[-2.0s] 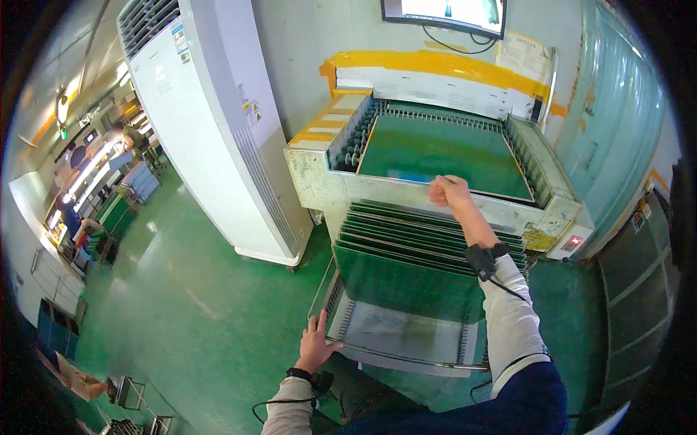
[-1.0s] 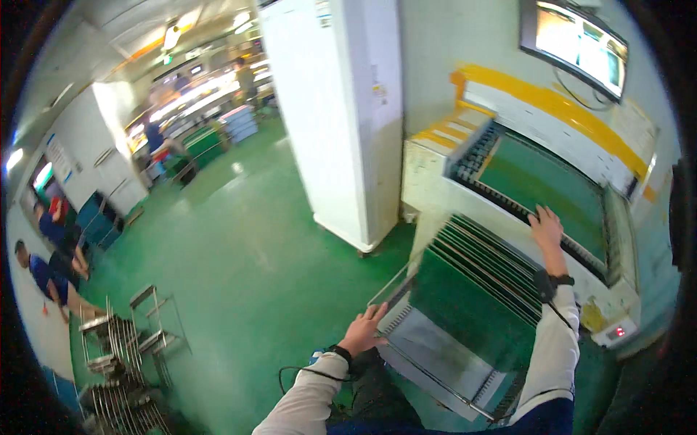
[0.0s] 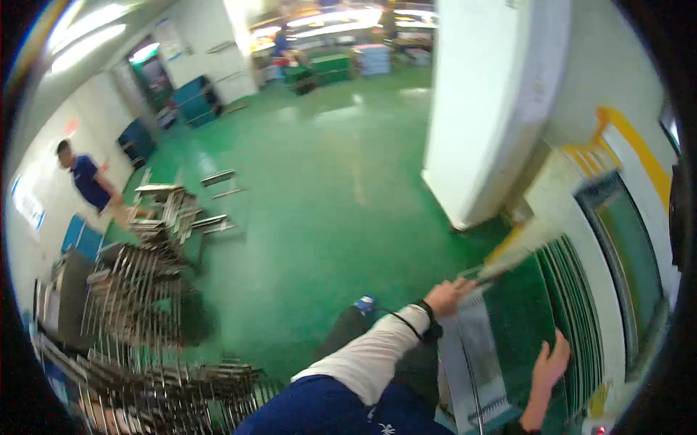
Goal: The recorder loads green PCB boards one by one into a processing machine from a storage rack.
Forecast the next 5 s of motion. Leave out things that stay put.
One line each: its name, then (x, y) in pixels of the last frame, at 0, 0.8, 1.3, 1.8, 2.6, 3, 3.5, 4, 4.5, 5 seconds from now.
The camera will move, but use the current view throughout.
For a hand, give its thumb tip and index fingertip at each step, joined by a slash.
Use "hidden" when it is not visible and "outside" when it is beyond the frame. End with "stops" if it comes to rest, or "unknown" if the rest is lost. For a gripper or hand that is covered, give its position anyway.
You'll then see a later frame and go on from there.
right hand: (546, 347)/(559, 331) (553, 333)/(564, 328) stops

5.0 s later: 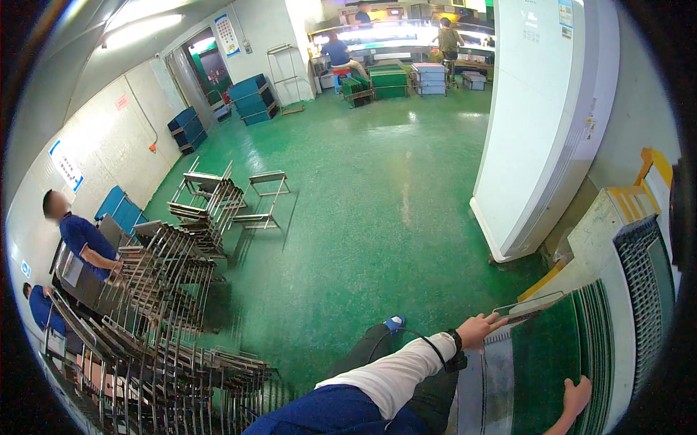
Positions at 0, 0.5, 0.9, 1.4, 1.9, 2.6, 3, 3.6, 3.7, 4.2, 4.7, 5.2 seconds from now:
green PCB board: (546, 364) (546, 364) (546, 364) (546, 364) (546, 364) (544, 369) (607, 362) (657, 322) (652, 327) (655, 325) (656, 322) hidden
right hand: (569, 387)/(584, 379) (570, 386)/(582, 379) (570, 386)/(583, 379) (569, 386)/(582, 380) (568, 385)/(583, 379) (566, 387)/(580, 380) (620, 387)/(627, 382) unknown

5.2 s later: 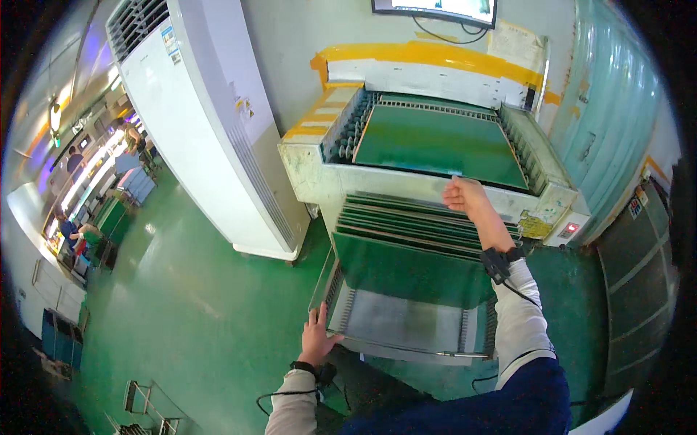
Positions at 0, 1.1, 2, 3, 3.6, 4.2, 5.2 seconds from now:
left hand: (342, 338)/(321, 303) (339, 337)/(324, 302) (340, 334)/(325, 298) (315, 369)/(314, 370) (331, 360)/(329, 359) (352, 359)/(357, 356) (350, 366)/(345, 362)
right hand: (453, 176)/(447, 187) (432, 286)/(431, 260) (432, 264)/(438, 255) (430, 247)/(435, 229) (433, 249)/(437, 237) (432, 249)/(437, 238) (433, 255)/(438, 242)

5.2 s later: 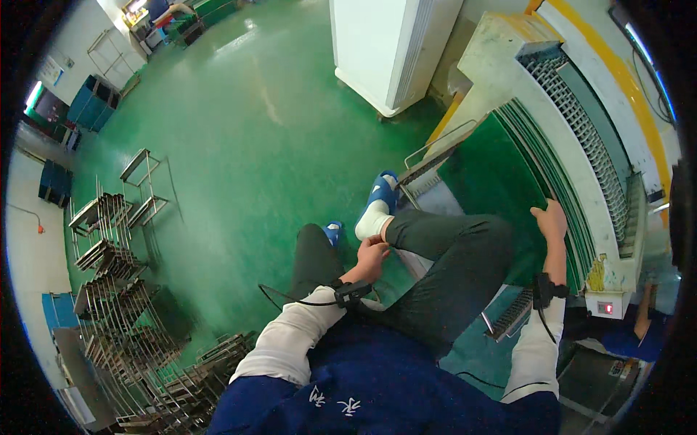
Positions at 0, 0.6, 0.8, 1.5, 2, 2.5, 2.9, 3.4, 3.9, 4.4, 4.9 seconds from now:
left hand: (386, 243)/(383, 236) (391, 247)/(390, 244) (410, 258)/(409, 251) (425, 260)/(422, 246) (428, 259)/(427, 252) (400, 242)/(406, 215) (392, 251)/(405, 229) (412, 253)/(422, 222) (398, 246)/(409, 220) (376, 238)/(375, 216) (388, 237)/(385, 234)

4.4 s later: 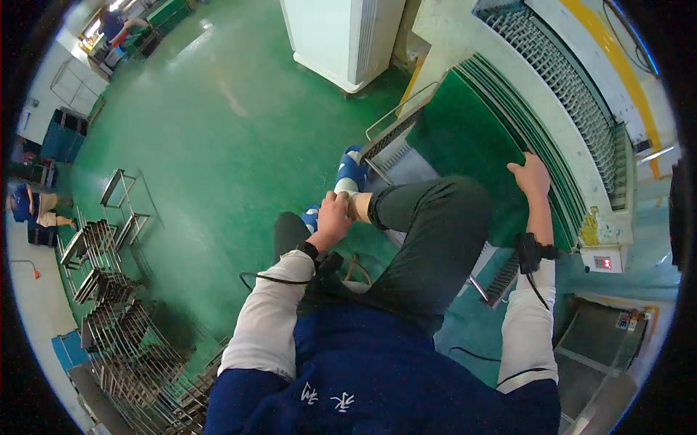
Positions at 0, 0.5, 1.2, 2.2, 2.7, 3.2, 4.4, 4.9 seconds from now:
green PCB board: (468, 147) (476, 146) (600, 103) (566, 88) (566, 87) (565, 80) (574, 75) (574, 75)
left hand: (350, 218)/(346, 195) (362, 215)/(359, 212) (356, 220)/(349, 223) (367, 234)/(365, 236) (353, 224)/(354, 228) (354, 200)/(352, 197) (365, 193)/(363, 191) (376, 195)/(375, 188)
right hand: (509, 167)/(523, 156) (519, 165)/(530, 151) (655, 175)/(647, 166) (575, 116)/(560, 120) (562, 110)/(572, 107) (565, 106)/(576, 103) (439, 148)/(412, 168) (453, 155)/(425, 187)

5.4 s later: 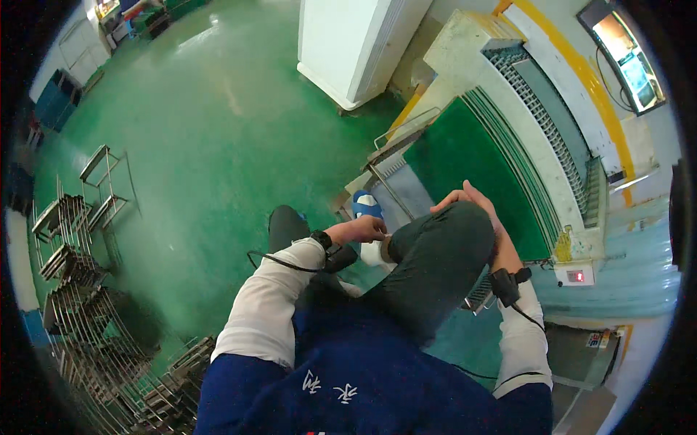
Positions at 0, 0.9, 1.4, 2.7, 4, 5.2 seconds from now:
green PCB board: (470, 169) (470, 169) (470, 169) (478, 181) (555, 138) (549, 132)
left hand: (385, 238)/(384, 235) (407, 225)/(408, 231) (394, 234)/(395, 238) (335, 267)/(339, 269) (285, 216)/(285, 213) (282, 227)/(281, 216)
right hand: (466, 179)/(445, 203) (464, 181)/(443, 203) (449, 185)/(433, 201) (490, 184)/(497, 188) (559, 185)/(557, 187) (549, 165)/(541, 162)

